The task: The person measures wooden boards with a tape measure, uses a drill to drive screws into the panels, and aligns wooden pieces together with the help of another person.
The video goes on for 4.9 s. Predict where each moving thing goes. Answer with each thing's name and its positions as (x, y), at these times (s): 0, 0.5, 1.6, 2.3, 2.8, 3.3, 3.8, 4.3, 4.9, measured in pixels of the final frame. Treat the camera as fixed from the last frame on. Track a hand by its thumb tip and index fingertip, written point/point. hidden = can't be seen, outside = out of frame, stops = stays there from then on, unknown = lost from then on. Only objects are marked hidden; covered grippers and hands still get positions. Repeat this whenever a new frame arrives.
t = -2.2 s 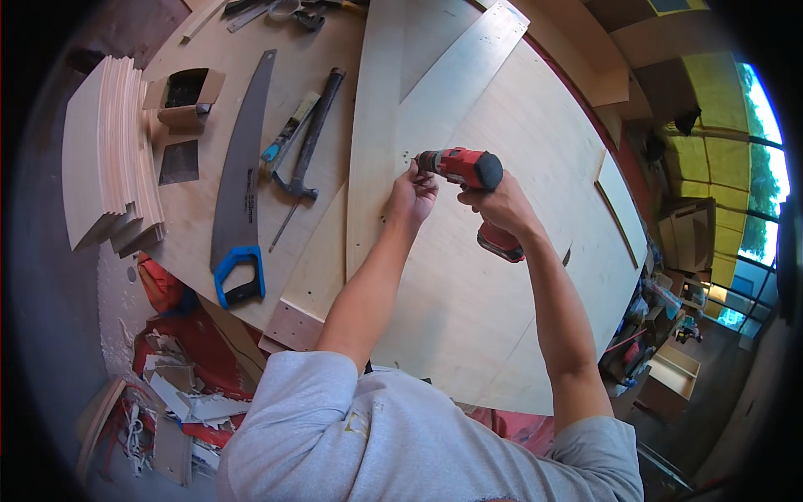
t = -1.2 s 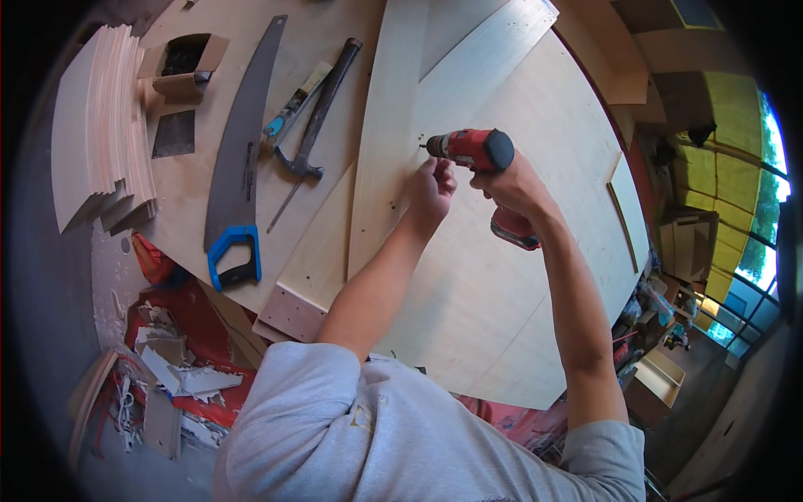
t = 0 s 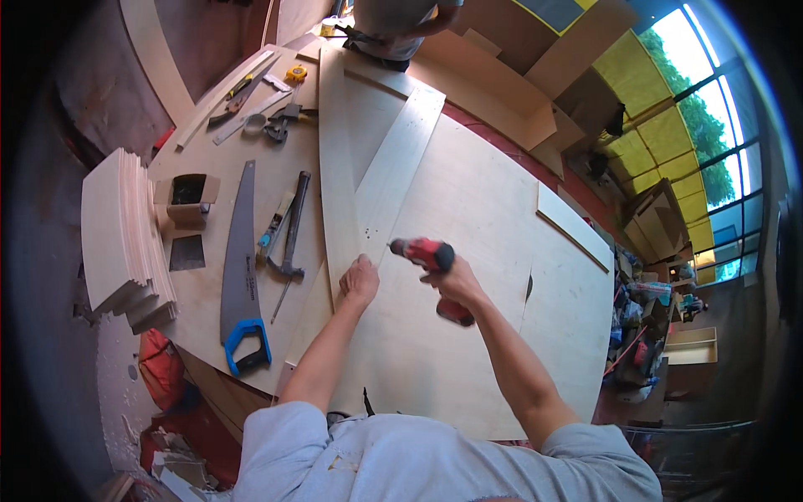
red and black cordless drill: (433, 259) (510, 304) (495, 258) (473, 140) (456, 103) (455, 98) (447, 93) stops
small dark screw: hidden (418, 260) (416, 251) (419, 150) (420, 121) stops
left hand: (372, 265)/(368, 263) (414, 261)/(416, 255) (417, 244)/(420, 241) (423, 149)/(427, 148) (417, 121)/(422, 118) (417, 120)/(418, 116) (422, 120)/(419, 116) (414, 123)/(414, 115) (426, 145)/(414, 128)
right hand: (424, 279)/(431, 271) (484, 323)/(487, 315) (478, 282)/(481, 277) (463, 159)/(462, 152) (455, 120)/(457, 118) (454, 113)/(457, 113) (450, 111)/(450, 108) (449, 111)/(450, 110) (445, 115)/(446, 110)

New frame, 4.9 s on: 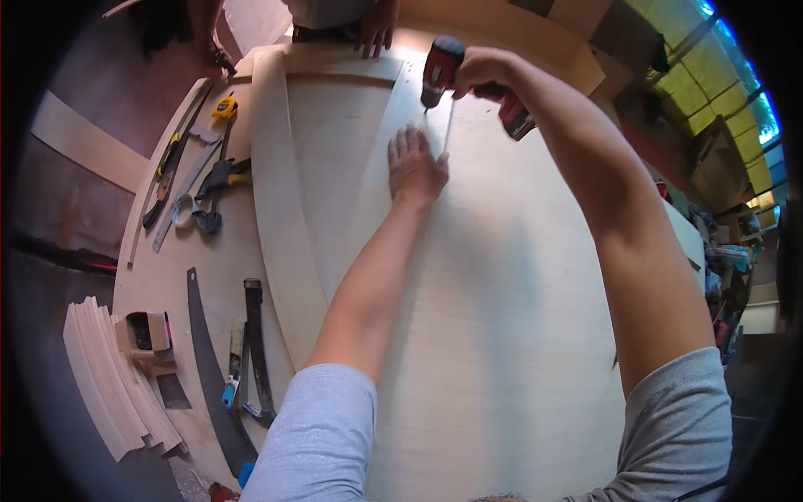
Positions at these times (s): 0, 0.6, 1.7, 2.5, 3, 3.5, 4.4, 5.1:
red and black cordless drill: (443, 65) (555, 417) (222, 285) (207, 301) stops
left hand: (442, 153)/(416, 129) (456, 244)/(444, 218) (371, 472)/(342, 456) (359, 458)/(333, 442) (339, 459)/(323, 440) (342, 476)/(320, 462) (346, 478)/(324, 470) unknown
right hand: (459, 97)/(458, 88) (530, 422)/(542, 413) (253, 290)/(244, 275) (438, 495)/(432, 490) (545, 478)/(555, 468) (545, 475)/(561, 470) (547, 474)/(565, 471) (553, 467)/(570, 464)

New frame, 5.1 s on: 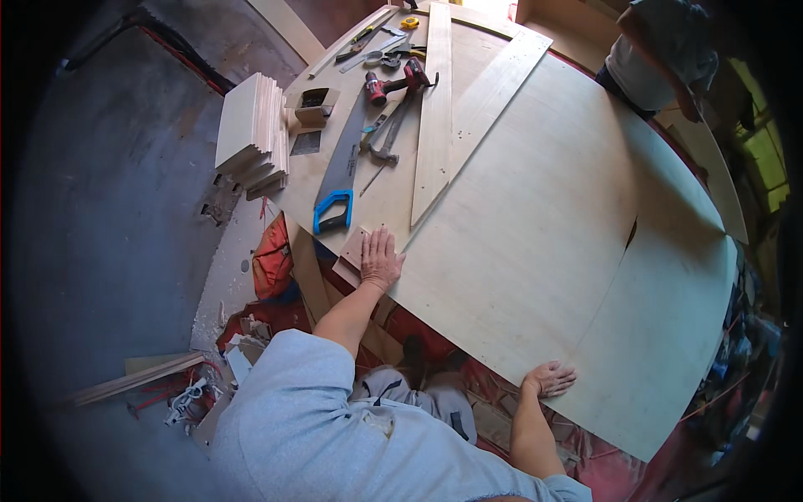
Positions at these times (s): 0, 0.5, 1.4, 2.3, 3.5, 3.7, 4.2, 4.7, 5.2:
right hand: (560, 364)/(575, 370) (562, 359)/(576, 365) (557, 351)/(576, 354) (515, 373)/(543, 361) (461, 454)/(461, 459) (448, 448)/(444, 449) (485, 418)/(486, 410) (446, 476)/(441, 477) (507, 432)/(511, 426)

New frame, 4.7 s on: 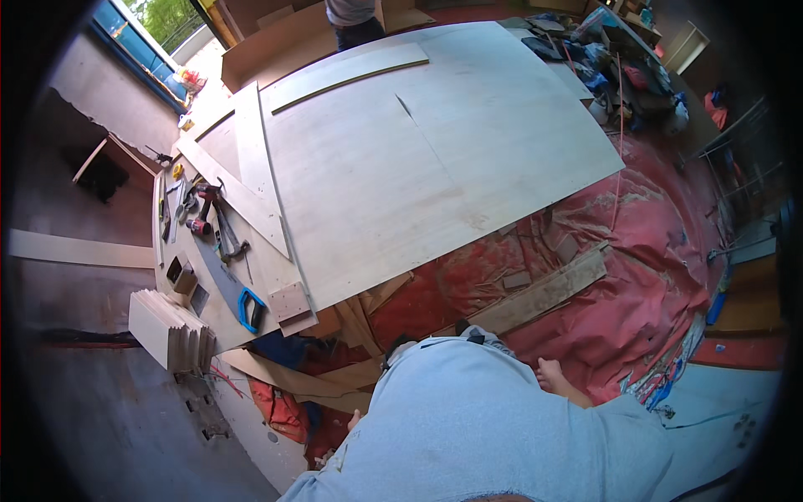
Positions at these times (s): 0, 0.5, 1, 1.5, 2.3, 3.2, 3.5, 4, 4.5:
left hand: (382, 399)/(384, 401) (351, 321)/(357, 324) (383, 346)/(399, 358) (364, 332)/(371, 344) (337, 364)/(335, 369) (383, 170)/(398, 95) (359, 170)/(405, 95) (161, 274)/(167, 202) (211, 194)/(221, 161)
right hand: (537, 359)/(539, 365) (504, 278)/(502, 274) (482, 334)/(477, 347) (476, 356)/(469, 354) (522, 302)/(525, 303) (643, 93)/(619, 75) (644, 107)/(612, 97) (564, 81)/(529, 100) (558, 51)/(531, 29)

